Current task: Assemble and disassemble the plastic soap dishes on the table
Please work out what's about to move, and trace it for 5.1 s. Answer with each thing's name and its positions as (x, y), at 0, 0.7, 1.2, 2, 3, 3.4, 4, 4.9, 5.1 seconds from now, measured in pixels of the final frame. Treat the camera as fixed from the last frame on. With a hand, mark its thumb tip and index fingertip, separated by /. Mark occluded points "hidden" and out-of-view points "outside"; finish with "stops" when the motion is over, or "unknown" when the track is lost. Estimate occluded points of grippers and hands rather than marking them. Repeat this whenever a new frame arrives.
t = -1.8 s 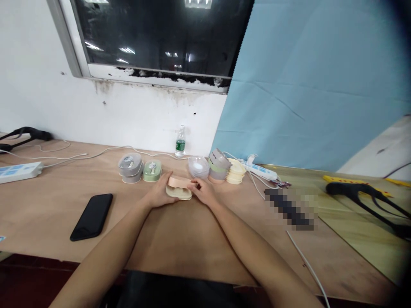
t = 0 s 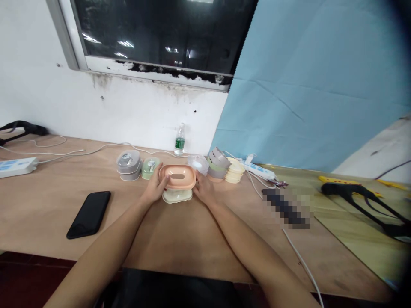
peach slotted soap dish tray: (178, 177) (198, 168) (205, 183) (213, 186) (218, 190) stops
cream soap dish base: (177, 195) (178, 192) (175, 188) (185, 188) (239, 163) stops
green slotted soap dish tray: (150, 169) (150, 169) (150, 169) (150, 169) (150, 169) (150, 169) (163, 174) (180, 198) (181, 201)
clear soap dish lid: (151, 165) (151, 165) (151, 165) (151, 165) (151, 165) (151, 165) (163, 170) (180, 193) (181, 196)
left hand: (169, 174)/(163, 162) (178, 191)/(176, 178) (175, 198)/(171, 179) (182, 200)/(181, 180) (175, 187)/(175, 177) (172, 183)/(170, 173) (171, 183)/(167, 171) (184, 206)/(185, 186) (182, 206)/(184, 185)
right hand: (192, 184)/(192, 171) (204, 180)/(205, 173) (216, 187)/(210, 181) (209, 187)/(203, 178) (248, 164)/(244, 169) (246, 168)/(243, 175) (218, 179)/(218, 187) (184, 207)/(183, 191) (188, 201)/(187, 190)

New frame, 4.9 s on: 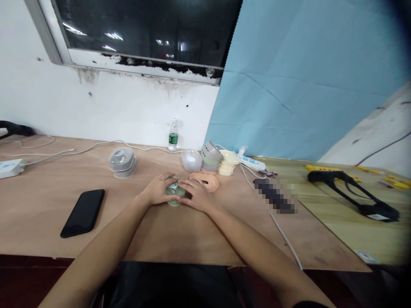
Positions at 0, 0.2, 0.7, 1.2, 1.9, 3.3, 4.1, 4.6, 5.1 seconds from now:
green slotted soap dish tray: (175, 192) (176, 195) (172, 195) (173, 195) (176, 195) (175, 178) (170, 168) (165, 169) (167, 172)
clear soap dish lid: (174, 187) (175, 190) (162, 166) (180, 158) (190, 157) stops
cream soap dish base: hidden hidden (171, 207) (174, 208) (177, 208) (177, 182) (173, 182) (208, 166) (242, 164)
left hand: (178, 200)/(180, 180) (177, 200)/(179, 179) (157, 168)/(152, 158) (167, 172)/(162, 160) (180, 192)/(178, 181) (173, 182)/(172, 178) (162, 167)/(162, 179) (153, 163)/(161, 173) (151, 164)/(160, 178)
right hand: (179, 201)/(177, 185) (183, 195)/(182, 185) (183, 192)/(177, 185) (187, 166)/(183, 165) (192, 164)/(191, 161) (190, 181)/(191, 182) (191, 183)/(188, 185) (223, 169)/(225, 169) (257, 171)/(260, 171)

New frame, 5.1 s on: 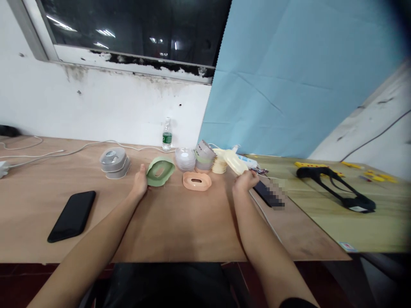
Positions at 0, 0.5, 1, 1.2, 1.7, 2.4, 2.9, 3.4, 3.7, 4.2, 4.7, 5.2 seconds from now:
green slotted soap dish tray: (160, 172) (162, 173) (163, 174) (163, 175) (163, 176) (173, 182) (197, 175) (198, 176) (198, 176) (200, 178) (209, 176) (209, 176)
cream soap dish base: (234, 162) (233, 156) (223, 154) stops
grey slotted soap dish tray: (114, 160) (114, 160) (114, 160) (114, 160) (114, 160) (114, 160) (114, 160) (117, 158) (119, 159) (151, 164) (166, 178) (169, 183)
clear soap dish lid: (113, 156) (113, 156) (113, 156) (113, 156) (113, 156) (113, 156) (113, 156) (116, 155) (118, 155) (151, 160) (165, 175) (170, 179)
left hand: (144, 164)/(153, 178) (148, 165)/(157, 176) (149, 165)/(157, 178) (150, 166)/(158, 178) (149, 166)/(158, 180) (163, 172)/(165, 184) (144, 165)/(141, 162) (125, 163)/(109, 155) (125, 163)/(111, 155) (153, 173)/(146, 159) (165, 185)/(163, 169) (167, 195)/(167, 174)
right hand: (248, 168)/(252, 168) (240, 159)/(247, 160) (233, 158)/(234, 155) (234, 158)/(234, 155) (232, 150)/(229, 152) (189, 181)/(188, 173) (211, 176)/(210, 168) (208, 176)/(209, 171) (206, 178)/(206, 175) (210, 178)/(210, 180) (220, 173)/(223, 174) (179, 190)/(177, 178)

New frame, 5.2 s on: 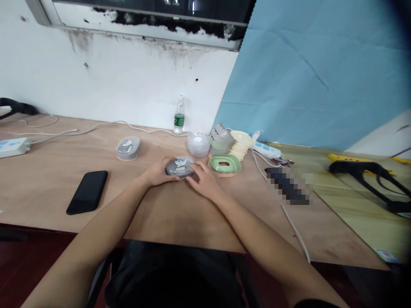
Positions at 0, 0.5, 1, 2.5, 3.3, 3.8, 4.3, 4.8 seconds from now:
grey slotted soap dish tray: (180, 169) (178, 170) (178, 170) (178, 165) (182, 161) (182, 161) (187, 159) (232, 151)
clear soap dish lid: (180, 164) (179, 163) (182, 158) (198, 137) stops
cream soap dish base: hidden (178, 179) (178, 179) (180, 171) (180, 167) (181, 169) (183, 183) (183, 171)
left hand: (177, 180)/(177, 159) (171, 163)/(171, 153) (165, 155)/(168, 148) (175, 168)/(171, 151) (171, 156)/(172, 159) (171, 158)/(173, 158) (176, 164)/(179, 163) (173, 159)/(173, 155)
right hand: (190, 176)/(189, 163) (195, 172)/(194, 158) (196, 172)/(193, 168) (191, 174)/(193, 163) (196, 168)/(197, 168) (198, 169)/(197, 157) (205, 163)/(202, 155) (251, 155)/(250, 151)

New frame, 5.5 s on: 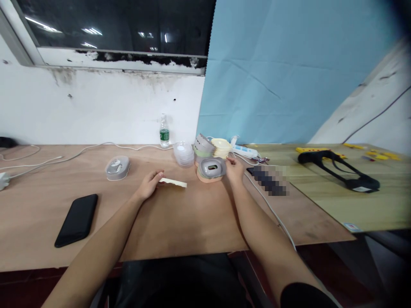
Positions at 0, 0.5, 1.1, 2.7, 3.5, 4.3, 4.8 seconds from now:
cream soap dish base: (173, 182) (167, 175) (178, 169) (220, 143) stops
grey slotted soap dish tray: (118, 169) (118, 169) (118, 169) (123, 168) (168, 183) stops
clear soap dish lid: (117, 164) (117, 164) (117, 164) (121, 164) (168, 178) (181, 169) (176, 135)
left hand: (162, 172)/(165, 172) (154, 167)/(159, 170) (155, 168)/(161, 170) (130, 170)/(115, 164) (166, 187)/(164, 172) (170, 185)/(172, 166) (170, 181)/(165, 167)
right hand: (227, 160)/(226, 158) (184, 182)/(183, 170) (193, 170)/(194, 171) (233, 141)/(231, 150) (181, 188)/(179, 169) (168, 188)/(162, 181) (182, 152)/(175, 148)

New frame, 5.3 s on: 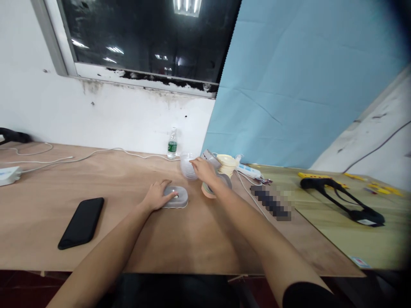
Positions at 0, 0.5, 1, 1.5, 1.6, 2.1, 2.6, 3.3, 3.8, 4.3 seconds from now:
grey slotted soap dish tray: (175, 196) (177, 199) (176, 191) (175, 189) (175, 188) (175, 186) (174, 187) (175, 188) (175, 187) (169, 179)
cream soap dish base: (176, 206) (178, 210) (177, 199) (177, 199) (177, 199) (178, 198) (178, 197) (178, 198) (178, 197) (187, 188)
left hand: (176, 193)/(173, 181) (176, 213)/(176, 184) (175, 201)/(170, 178) (175, 197)/(171, 179) (175, 196)/(171, 179) (176, 195)/(172, 180) (176, 196)/(173, 181) (176, 196)/(173, 181) (177, 197)/(173, 181) (174, 189)/(166, 173)
right hand: (193, 164)/(189, 161) (180, 202)/(179, 188) (180, 200)/(186, 180) (183, 197)/(186, 180) (183, 196)/(187, 180) (184, 195)/(188, 179) (183, 195)/(186, 180) (183, 195)/(186, 181) (184, 195)/(187, 181) (194, 189)/(196, 175)

